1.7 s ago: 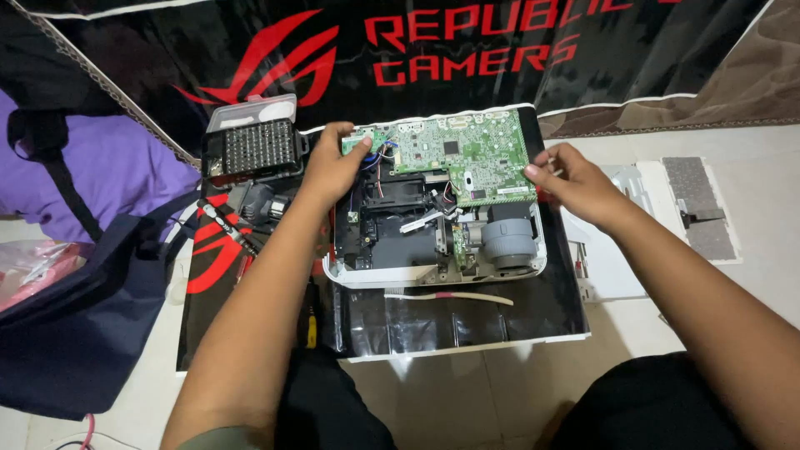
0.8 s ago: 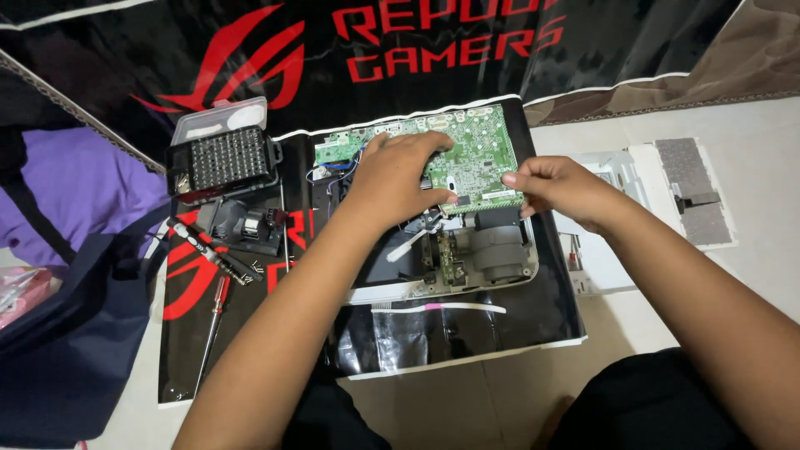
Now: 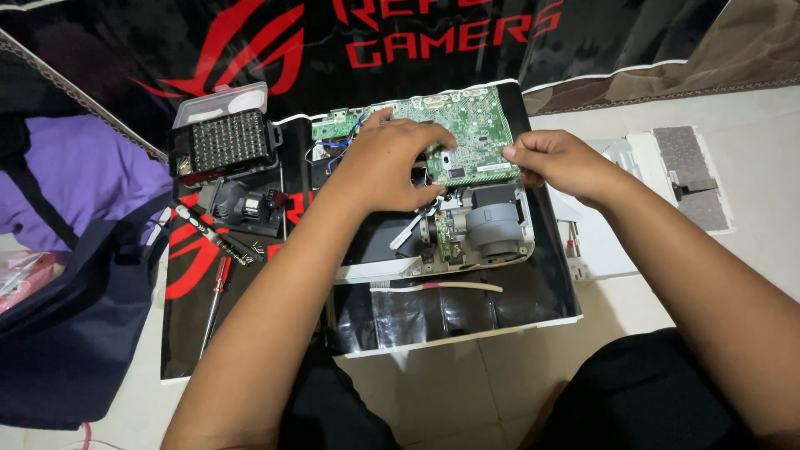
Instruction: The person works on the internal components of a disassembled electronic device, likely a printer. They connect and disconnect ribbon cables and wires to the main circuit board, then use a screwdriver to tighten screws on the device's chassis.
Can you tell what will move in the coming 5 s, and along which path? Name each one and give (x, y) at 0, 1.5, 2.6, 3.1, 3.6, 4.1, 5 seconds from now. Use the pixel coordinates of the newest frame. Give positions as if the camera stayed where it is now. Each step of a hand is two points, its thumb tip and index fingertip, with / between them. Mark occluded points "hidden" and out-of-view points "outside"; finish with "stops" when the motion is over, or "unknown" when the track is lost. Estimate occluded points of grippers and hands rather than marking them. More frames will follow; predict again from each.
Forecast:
green main circuit board: (455, 125) (419, 148) (419, 164) stops
left hand: (438, 191)/(451, 145) (338, 133)/(316, 127) (320, 137)/(305, 127) (323, 132)/(307, 124) (326, 128)/(307, 120) (323, 137)/(307, 127) (322, 139)/(305, 131)
right hand: (510, 150)/(519, 173) (505, 164)/(508, 122) (526, 137)/(515, 123) (519, 132)/(509, 124) (516, 120)/(510, 118) (515, 131)/(511, 126) (511, 130)/(507, 123)

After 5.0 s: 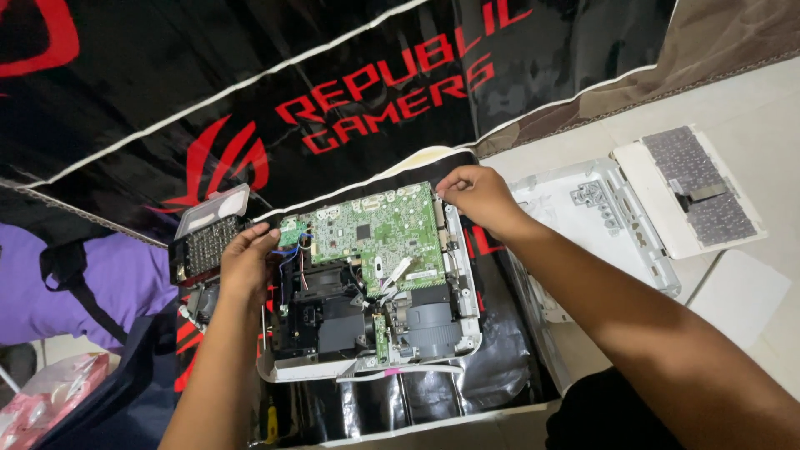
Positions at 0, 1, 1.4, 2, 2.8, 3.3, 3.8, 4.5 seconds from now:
white flat ribbon cable: (396, 273) (399, 266) (406, 261) (408, 261) (408, 261) (380, 298) hidden hidden
left hand: (278, 232)/(267, 227) (382, 281)/(376, 240) (384, 280)/(380, 240) (245, 344)/(224, 328) (307, 305)/(315, 287) (348, 317)/(352, 302) (344, 314)/(344, 295) (345, 300)/(341, 285)
right hand: (443, 195)/(440, 188) (431, 278)/(424, 271) (433, 272)/(423, 271) (417, 212)/(412, 176) (417, 288)/(378, 251) (362, 319)/(347, 301) (353, 299)/(359, 298) (373, 290)/(371, 288)

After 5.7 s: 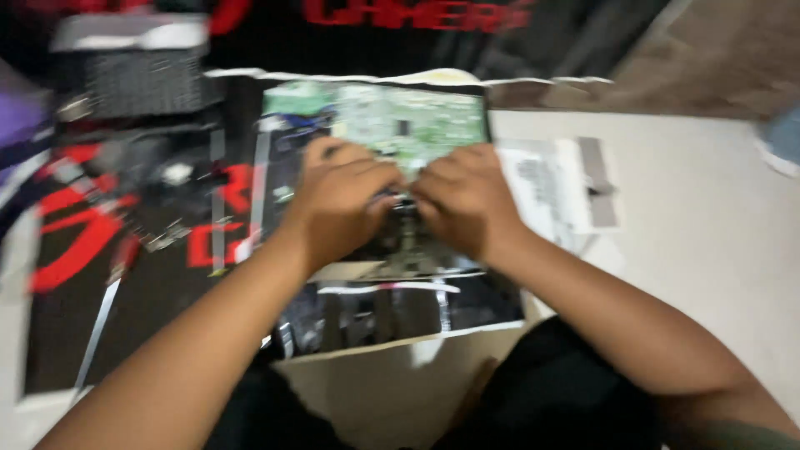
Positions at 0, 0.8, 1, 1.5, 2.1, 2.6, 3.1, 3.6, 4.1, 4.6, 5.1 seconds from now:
thin wires with small white connector: hidden hidden hidden hidden (415, 175) (403, 173) (402, 158) (403, 159) (402, 158) (403, 159) (397, 168)
left hand: (399, 201)/(403, 176) (401, 194)/(410, 192) (404, 194)/(408, 189) (398, 194)/(406, 182) (385, 188)/(392, 163) (400, 173)/(400, 149) (394, 164)/(392, 149) (398, 163)/(394, 143) (400, 160)/(393, 145) (398, 161)/(392, 148) (385, 162)/(389, 152)
right hand: (408, 195)/(418, 195) (418, 191)/(429, 191) (418, 191)/(426, 192) (419, 188)/(424, 192) (430, 171)/(427, 168) (411, 171)/(412, 165) (412, 156)/(409, 152) (414, 156)/(408, 153) (410, 160)/(407, 152) (410, 160)/(407, 154) (405, 166)/(412, 165)

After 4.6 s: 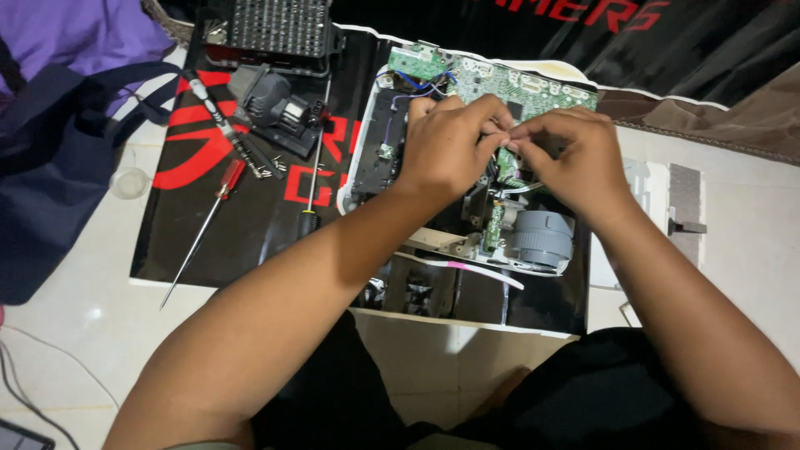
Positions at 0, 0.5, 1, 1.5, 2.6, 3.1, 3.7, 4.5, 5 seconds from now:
left hand: (504, 142)/(503, 128) (494, 140)/(501, 130) (488, 139)/(496, 129) (482, 141)/(492, 130) (485, 146)/(493, 134) (493, 148)/(506, 125) (500, 144)/(516, 133) stops

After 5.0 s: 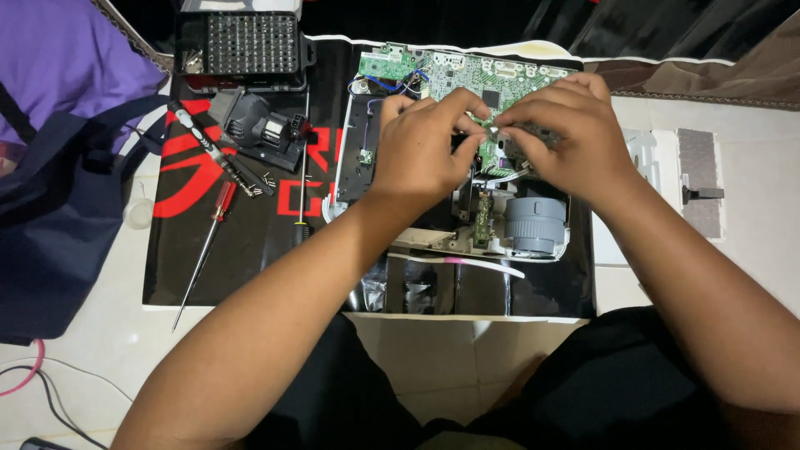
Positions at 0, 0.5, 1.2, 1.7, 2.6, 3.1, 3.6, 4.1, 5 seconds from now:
thin wires with small white connector: (491, 134) (475, 139) (472, 135) stops
left hand: (480, 137)/(485, 120) (465, 128)/(464, 109) (467, 131)/(461, 113) (465, 136)/(460, 119) (467, 137)/(456, 117) (469, 138)/(457, 117) (469, 138)/(453, 120) stops
right hand: (502, 131)/(501, 126) (503, 114)/(502, 112) (473, 124)/(471, 119) (470, 117)/(474, 113) (464, 123)/(458, 112) (469, 121)/(466, 118) (472, 123)/(465, 120) stops

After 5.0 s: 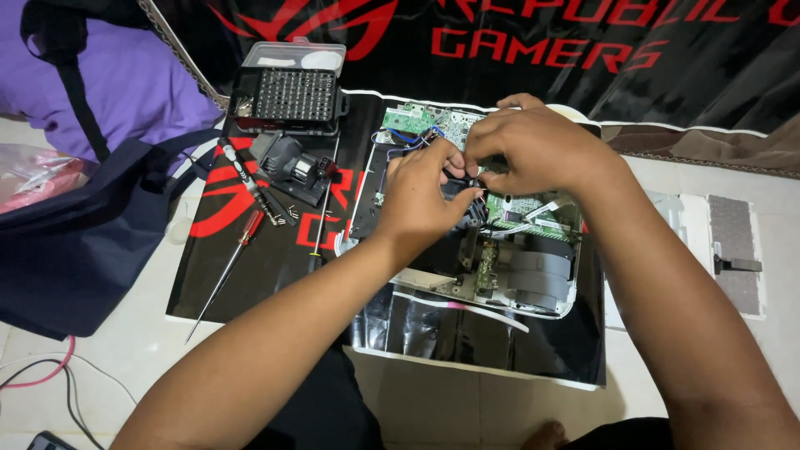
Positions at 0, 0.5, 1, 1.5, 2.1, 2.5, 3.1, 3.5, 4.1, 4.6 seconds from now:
white flat ribbon cable: (535, 215) (535, 215) (535, 215) (535, 215) (535, 215) (535, 215) (548, 211) (526, 218) (529, 229) (522, 225)
left hand: (474, 197)/(460, 170) (474, 196)/(463, 160) (476, 195)/(474, 166) (472, 195)/(468, 164) (464, 191)/(470, 163) (465, 189)/(470, 166) (464, 185)/(470, 167) (478, 197)/(487, 180) (491, 224)/(501, 213) (490, 226)/(501, 212)
right hand: (485, 181)/(470, 173) (487, 183)/(490, 161) (488, 180)/(494, 166) (486, 181)/(491, 167) (475, 181)/(489, 172) (509, 155)/(506, 154) (590, 222)/(557, 194) (552, 198)/(543, 192) (550, 235)/(541, 222) (549, 238)/(517, 216)

